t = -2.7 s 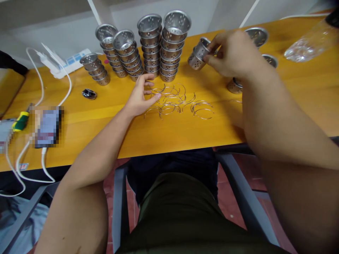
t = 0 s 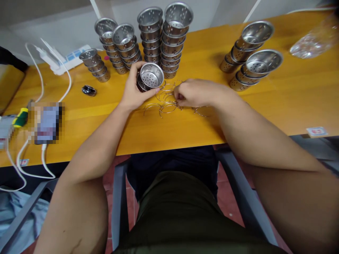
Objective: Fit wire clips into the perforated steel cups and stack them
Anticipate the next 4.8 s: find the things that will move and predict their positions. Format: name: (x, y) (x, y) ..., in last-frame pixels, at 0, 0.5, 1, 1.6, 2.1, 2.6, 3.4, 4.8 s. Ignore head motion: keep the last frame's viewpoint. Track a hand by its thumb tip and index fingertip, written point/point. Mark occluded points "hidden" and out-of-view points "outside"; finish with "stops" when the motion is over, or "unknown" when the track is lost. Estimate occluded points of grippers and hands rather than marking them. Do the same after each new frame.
perforated steel cup: (151, 76) (146, 76) (156, 79) (159, 82) (159, 81) (160, 84) (154, 83) (153, 78)
perforated steel cup: (144, 86) (141, 86) (150, 91) (152, 93) (151, 93) (153, 95) (148, 94) (147, 91)
curved wire clip: hidden hidden (168, 73) (165, 74) (163, 74) (160, 83) (157, 86) (154, 81)
left hand: (158, 94)/(147, 65) (159, 92)/(147, 65) (163, 96)/(154, 69) (167, 98)/(158, 73) (166, 98)/(157, 70) (169, 103)/(160, 72) (162, 97)/(158, 74) (159, 95)/(152, 67)
right hand: (180, 102)/(179, 104) (179, 103)/(178, 103) (162, 74)/(167, 73) (154, 77)/(157, 69) (158, 70)/(165, 73) (154, 73)/(162, 76) (160, 91)/(165, 85) (155, 93)/(155, 90)

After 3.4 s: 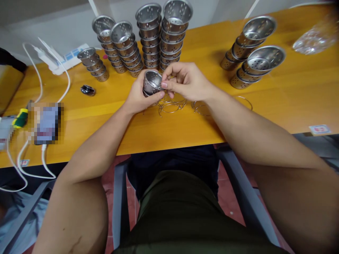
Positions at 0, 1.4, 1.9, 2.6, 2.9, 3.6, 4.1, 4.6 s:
perforated steel cup: (153, 82) (152, 77) hidden (208, 63) (213, 64) stops
perforated steel cup: (147, 93) (146, 90) (151, 90) (146, 80) (142, 77) (144, 79) (153, 83) (153, 79)
curved wire clip: hidden hidden hidden hidden hidden hidden (173, 64) (168, 71)
left hand: (162, 96)/(157, 73) (158, 94)/(151, 66) (162, 110)/(156, 68) (157, 100)/(144, 67) (156, 90)/(136, 62) (158, 89)/(141, 65) (163, 98)/(147, 65) (159, 99)/(151, 69)
right hand: (159, 90)/(164, 84) (154, 92)/(154, 89) (157, 99)/(155, 67) (198, 71)/(206, 66) (179, 82)/(169, 75) (175, 85)/(172, 86) (169, 63)/(169, 62) (163, 71)/(165, 74)

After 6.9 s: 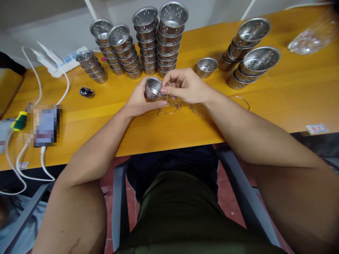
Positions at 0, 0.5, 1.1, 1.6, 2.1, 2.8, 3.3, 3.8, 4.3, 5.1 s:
perforated steel cup: (154, 89) (154, 88) (153, 83) (150, 83) (151, 79) (154, 82) (151, 82) (152, 83) (153, 84) (160, 93)
curved wire clip: (156, 90) (155, 89) (155, 86) (153, 83) (153, 78) (154, 81) (155, 83) (155, 84) (156, 88) (157, 95)
left hand: (161, 108)/(159, 82) (161, 105)/(158, 80) (161, 100)/(153, 71) (161, 97)/(151, 70) (160, 94)/(148, 66) (163, 98)/(153, 69) (159, 95)/(151, 71) (158, 101)/(151, 71) (159, 101)/(151, 73) (161, 113)/(162, 79)
right hand: (159, 97)/(163, 91) (157, 98)/(163, 92) (159, 80)/(162, 77) (155, 97)/(155, 90) (152, 87)/(153, 85) (154, 91)/(155, 86) (157, 88)/(157, 84) (156, 96)/(158, 94) (156, 101)/(154, 92) (156, 89)/(160, 84)

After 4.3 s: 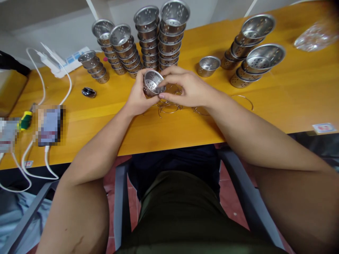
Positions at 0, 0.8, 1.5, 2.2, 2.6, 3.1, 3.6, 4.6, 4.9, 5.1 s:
perforated steel cup: (154, 83) (161, 92) (158, 88) (209, 56) (207, 57) (209, 56) (213, 54) stops
perforated steel cup: (175, 16) (175, 16) (175, 16) (175, 16) (175, 16) (175, 16) (175, 5) (151, 70) (153, 69) (153, 69)
short stack of steel cups: (171, 39) (171, 39) (171, 39) (171, 39) (171, 39) (171, 39) (170, 34) (144, 85) stops
left hand: (160, 101)/(152, 73) (162, 113)/(163, 79) (160, 110)/(157, 75) (160, 98)/(155, 73) (161, 100)/(156, 74) (161, 98)/(156, 75) (157, 97)/(154, 75) (159, 95)/(147, 71) (159, 99)/(151, 71) (159, 100)/(152, 72)
right hand: (157, 101)/(155, 92) (157, 88)/(161, 83) (155, 105)/(148, 82) (197, 64)/(206, 40) (194, 62)/(204, 64) (181, 52)/(188, 9) (168, 36)/(174, 27) (150, 87)/(157, 85) (153, 90)/(158, 87) (155, 86)/(159, 86)

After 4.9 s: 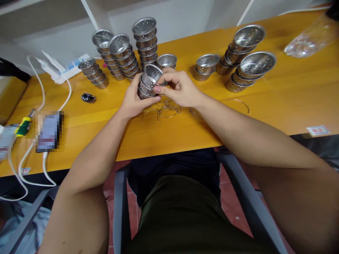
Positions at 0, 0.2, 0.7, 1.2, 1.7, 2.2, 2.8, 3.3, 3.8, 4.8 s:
perforated steel cup: (152, 76) (152, 76) (168, 54) (167, 65) (166, 66) (165, 67) (144, 85) (137, 85) (143, 84) (153, 90)
short stack of steel cups: (145, 90) (145, 90) (136, 82) (121, 82) (123, 85) (117, 84) stops
curved wire clip: hidden hidden hidden hidden hidden hidden hidden hidden (165, 90) (159, 81)
left hand: (158, 104)/(150, 77) (158, 104)/(151, 78) (147, 96)/(135, 69) (129, 86)/(116, 71) (133, 99)/(122, 78) (136, 86)/(126, 45) (154, 102)/(144, 76) (149, 92)/(135, 78) (155, 97)/(140, 74) (158, 107)/(152, 81)
right hand: (152, 96)/(157, 92) (155, 92)/(158, 91) (166, 67)/(173, 70) (164, 76)/(171, 74) (160, 78)/(170, 76) (158, 80)/(168, 76) (158, 95)/(155, 85) (165, 94)/(163, 96) (165, 90)/(163, 92) (153, 80)/(156, 82)

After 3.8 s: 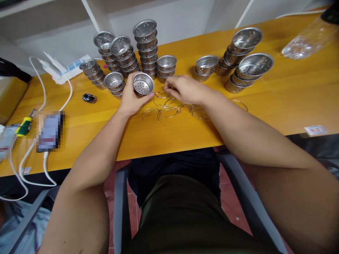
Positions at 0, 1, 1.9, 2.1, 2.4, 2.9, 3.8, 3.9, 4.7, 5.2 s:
perforated steel cup: (143, 85) (153, 90) (152, 92) (152, 94) (153, 94) (152, 93) (150, 91) (148, 89) (183, 53) (207, 56)
curved wire clip: (165, 90) (160, 82) (155, 91) (155, 94) (155, 95) (154, 95) (153, 95) hidden hidden hidden
left hand: (155, 97)/(141, 75) (158, 107)/(152, 82) (164, 102)/(156, 86) (163, 108)/(156, 88) (164, 109)/(156, 87) (160, 111)/(156, 85) (160, 106)/(152, 81) (158, 103)/(149, 79) (161, 103)/(150, 74) (157, 101)/(149, 76)
right hand: (165, 90)/(163, 92) (153, 81)/(156, 83) (152, 93)/(157, 92) (158, 98)/(160, 94) (156, 99)/(160, 94) (157, 98)/(158, 92) (156, 100)/(155, 88) (155, 96)/(156, 86) (168, 78)/(177, 38) (190, 66)/(199, 48)

